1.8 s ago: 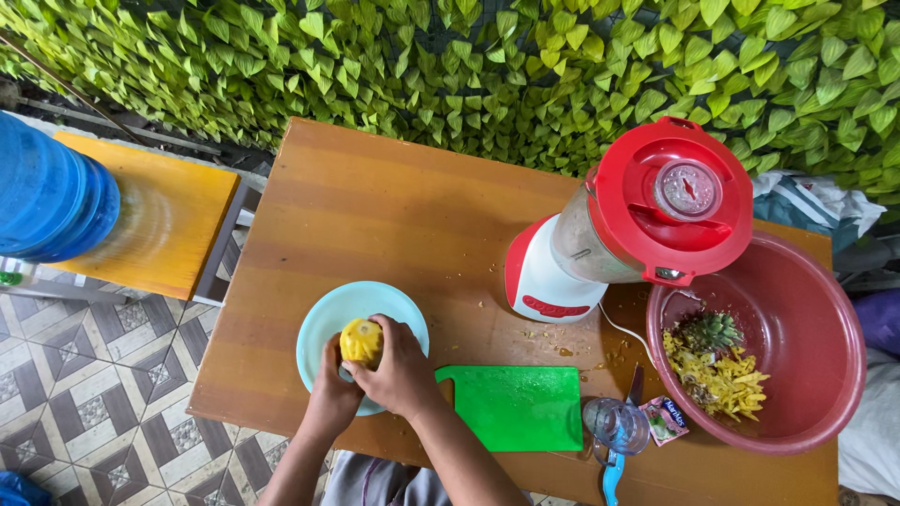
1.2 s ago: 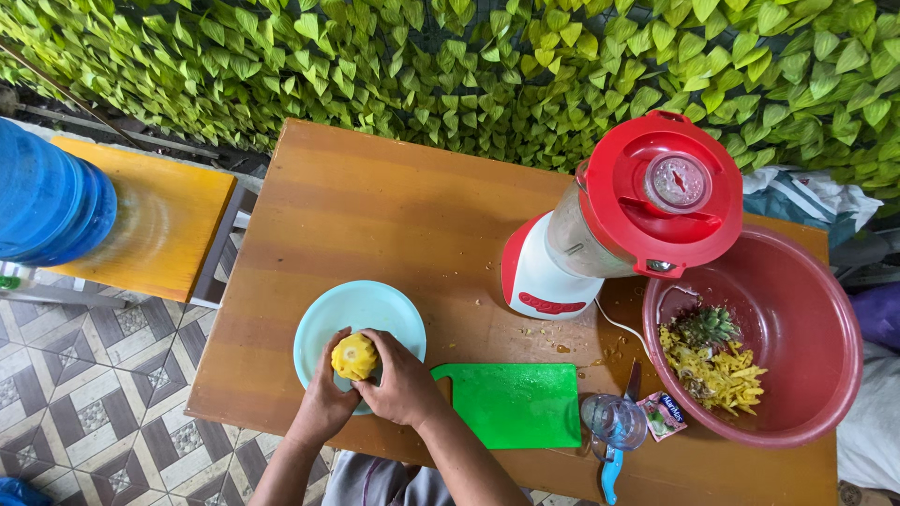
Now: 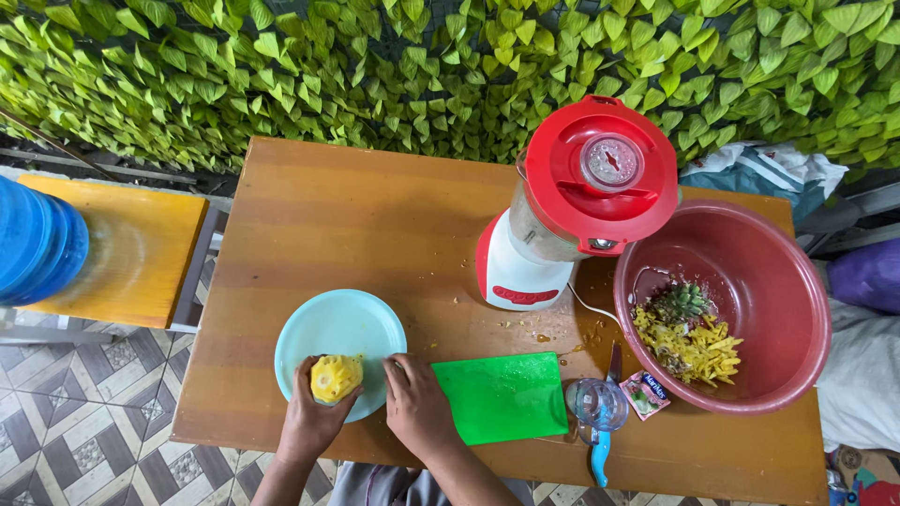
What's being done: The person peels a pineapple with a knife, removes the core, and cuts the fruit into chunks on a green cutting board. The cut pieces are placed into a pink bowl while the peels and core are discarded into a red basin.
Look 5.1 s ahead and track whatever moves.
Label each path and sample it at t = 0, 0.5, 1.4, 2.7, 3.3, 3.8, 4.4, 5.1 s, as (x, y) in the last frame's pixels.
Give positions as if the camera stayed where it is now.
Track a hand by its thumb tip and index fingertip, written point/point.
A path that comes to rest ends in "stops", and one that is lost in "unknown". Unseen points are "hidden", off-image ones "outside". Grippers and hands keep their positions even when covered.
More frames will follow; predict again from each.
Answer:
peeled pineapple: (336, 377) (332, 393) (465, 447) (476, 445) (467, 458) (461, 450) (464, 449) (470, 449)
blue-handled knife: (606, 417) (606, 417) (619, 434) outside (503, 474) (486, 472) (478, 477) (471, 480)
left hand: (360, 390)/(316, 354) (361, 402)/(317, 369) (480, 468)/(459, 419) (488, 473)/(477, 416) (466, 468)/(471, 426) (455, 444)/(461, 418) (464, 451)/(465, 420) (463, 450)/(465, 416)
right hand: (388, 383)/(388, 364) (419, 409)/(422, 390) (592, 465)/(615, 461) outside (495, 503)/(485, 497) (478, 501)/(473, 501) (473, 501)/(472, 490) outside/(480, 501)

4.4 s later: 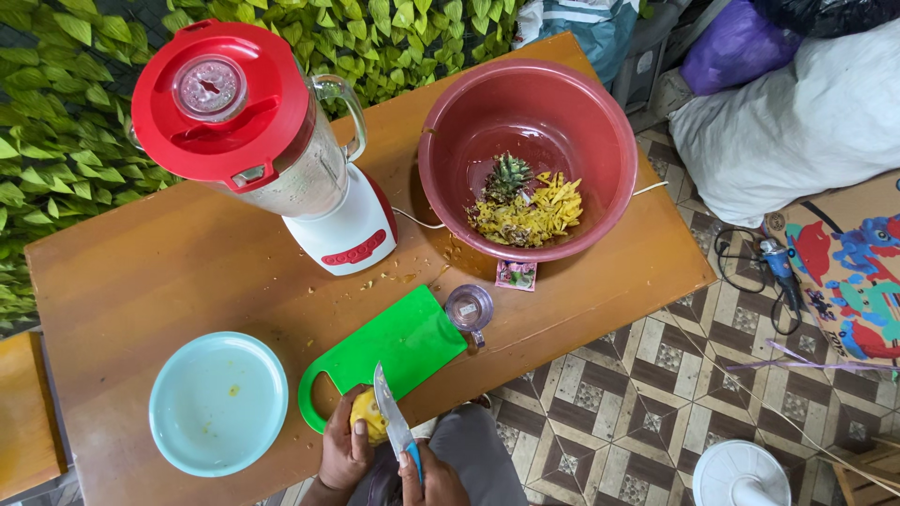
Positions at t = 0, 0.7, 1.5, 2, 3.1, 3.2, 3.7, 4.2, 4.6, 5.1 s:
peeled pineapple: (368, 415) (373, 411) (373, 409) (375, 410) (369, 415) (369, 414) (372, 414) (372, 414) (351, 431) (343, 435)
blue-handled knife: (398, 430) (388, 437) (391, 445) (391, 438) (397, 427) (400, 426) (398, 415) (391, 407) (377, 379) (325, 375)
left hand: (363, 416)/(364, 389) (360, 416)/(361, 385) (356, 413)/(361, 385) (363, 415)/(363, 386) (360, 415)/(365, 388) (363, 414)/(365, 388) (367, 412)/(366, 387) (371, 414)/(366, 389) (326, 423)/(352, 403) (316, 426)/(339, 409)
right hand: (405, 453)/(409, 444) (401, 465)/(414, 449) (400, 471)/(418, 457) (398, 464)/(414, 454) (413, 443)/(409, 472) (416, 441)/(411, 473) (408, 421)/(411, 460) (400, 410)/(405, 454) (383, 387)/(392, 402) (342, 377)/(352, 388)

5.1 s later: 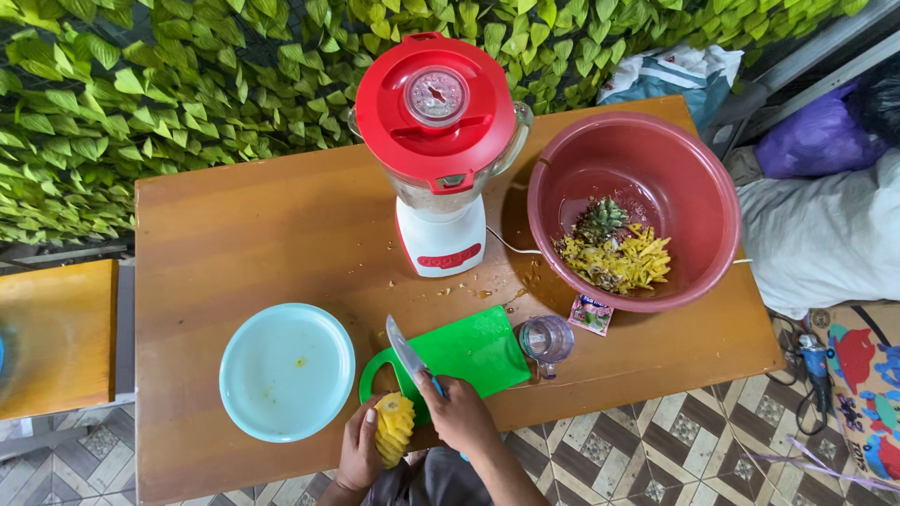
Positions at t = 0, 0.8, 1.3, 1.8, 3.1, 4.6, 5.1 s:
peeled pineapple: (392, 426) (471, 348) (565, 312) (568, 317) (461, 413) (463, 415) (468, 413)
blue-handled knife: (418, 368) (544, 339) (634, 264) (649, 264) (524, 398) (473, 404) (484, 407)
left hand: (371, 410)/(391, 398) (454, 329)/(445, 318) (557, 272)/(559, 286) (565, 275)/(558, 300) (475, 424)/(450, 386) (473, 408)/(457, 385) (479, 412)/(460, 383)
right hand: (419, 372)/(420, 384) (547, 348)/(542, 389) (628, 269)/(618, 313) (627, 274)/(623, 305) (530, 423)/(527, 440) (480, 424)/(478, 432) (489, 430)/(492, 418)

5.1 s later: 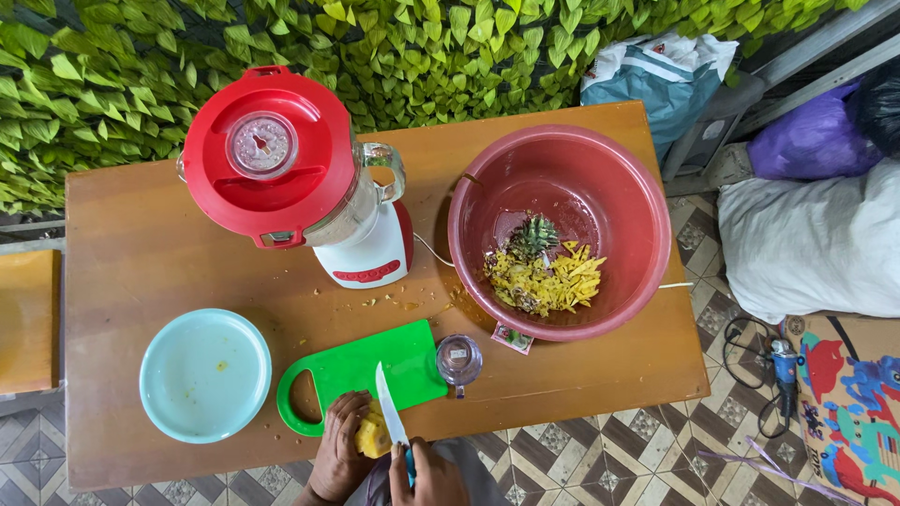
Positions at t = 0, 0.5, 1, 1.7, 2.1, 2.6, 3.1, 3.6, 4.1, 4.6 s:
peeled pineapple: (371, 434) (381, 429) (381, 430) (387, 451) (395, 452) (400, 451) (404, 419) (402, 414) (398, 408) (375, 391)
blue-handled knife: (395, 426) (386, 444) (388, 442) (402, 405) (412, 405) (422, 412) (558, 338) (585, 286) (553, 320) (486, 379)
left hand: (388, 431)/(361, 407) (387, 428)/(366, 405) (390, 433)/(366, 409) (399, 458)/(391, 417) (398, 463)/(397, 420) (400, 456)/(402, 420) (416, 439)/(401, 392) (421, 433)/(399, 386) (418, 427)/(392, 377) (398, 409)/(374, 370)
right hand: (395, 450)/(403, 436) (388, 474)/(391, 458) (389, 479)/(392, 461) (398, 430)/(405, 418) (408, 430)/(417, 427) (417, 432)/(427, 431) (540, 350)/(542, 359) (569, 304)/(572, 301) (537, 335)/(543, 335) (450, 401)/(498, 357)

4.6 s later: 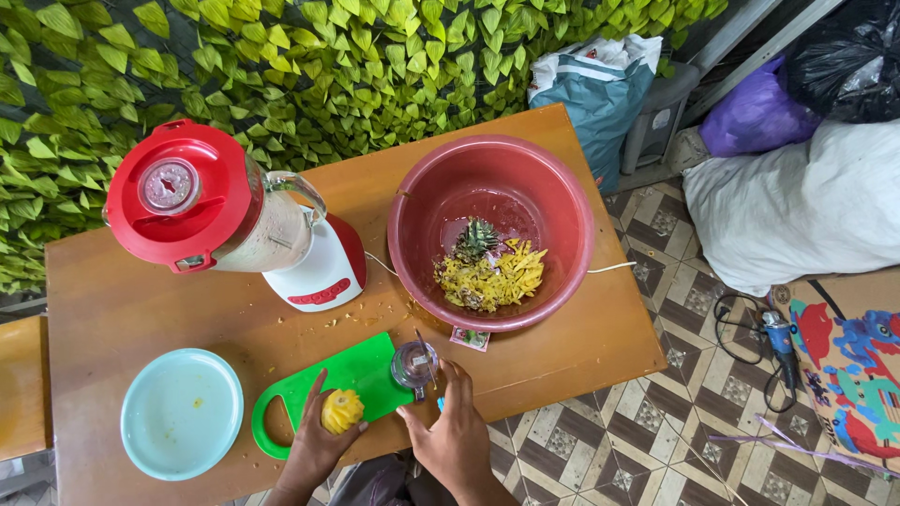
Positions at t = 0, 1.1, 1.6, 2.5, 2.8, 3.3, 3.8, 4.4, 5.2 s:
peeled pineapple: (342, 410) (346, 418) (348, 424) (318, 415) (320, 419) (338, 415) (337, 412) stops
blue-handled knife: (435, 382) (443, 368) (446, 370) (360, 411) (362, 400) (344, 397) (338, 403) (352, 430) (338, 435)
clear plastic cup: (413, 364) (436, 365) (440, 368) stops
left hand: (365, 426)/(339, 391) (362, 442)/(350, 391) (362, 448)/(340, 378) (321, 394)/(304, 391) (310, 408)/(307, 402) (316, 424)/(333, 406) (362, 435)/(333, 389) (344, 429)/(313, 388) (347, 429)/(320, 387)
right hand: (401, 408)/(444, 360) (421, 384)/(454, 337) (418, 388)/(460, 338) (355, 436)/(367, 416) (343, 426)/(355, 408) (318, 428)/(341, 392) (326, 432)/(343, 399) (344, 459)/(366, 446) (337, 462)/(356, 463)

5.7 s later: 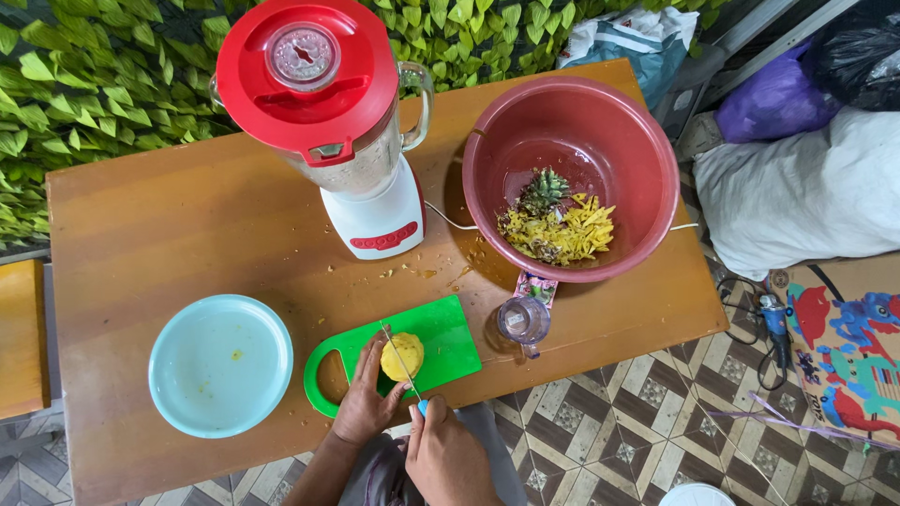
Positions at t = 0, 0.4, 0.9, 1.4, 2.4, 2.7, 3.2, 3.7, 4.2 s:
peeled pineapple: (402, 356) (397, 357) (394, 356) (394, 355) (391, 370) (386, 372) (384, 376) (390, 390) (391, 392)
blue-handled knife: (412, 384) (409, 387) (403, 379) (408, 380) (396, 395) (397, 395) (402, 397) (428, 388) (402, 381)
left hand: (411, 383)/(380, 335) (403, 384)/(374, 336) (401, 383)/(373, 337) (404, 381)/(372, 336) (406, 403)/(395, 371) (400, 400)/(374, 357) (392, 403)/(372, 360) (401, 409)/(381, 367) (402, 409)/(380, 372)
right hand: (416, 411)/(435, 417) (412, 410)/(433, 421) (405, 403)/(426, 403) (409, 405)/(430, 402) (405, 418)/(424, 414) (407, 418)/(427, 414) (412, 420)/(430, 412) (419, 402)/(431, 381) (398, 397)/(406, 390)

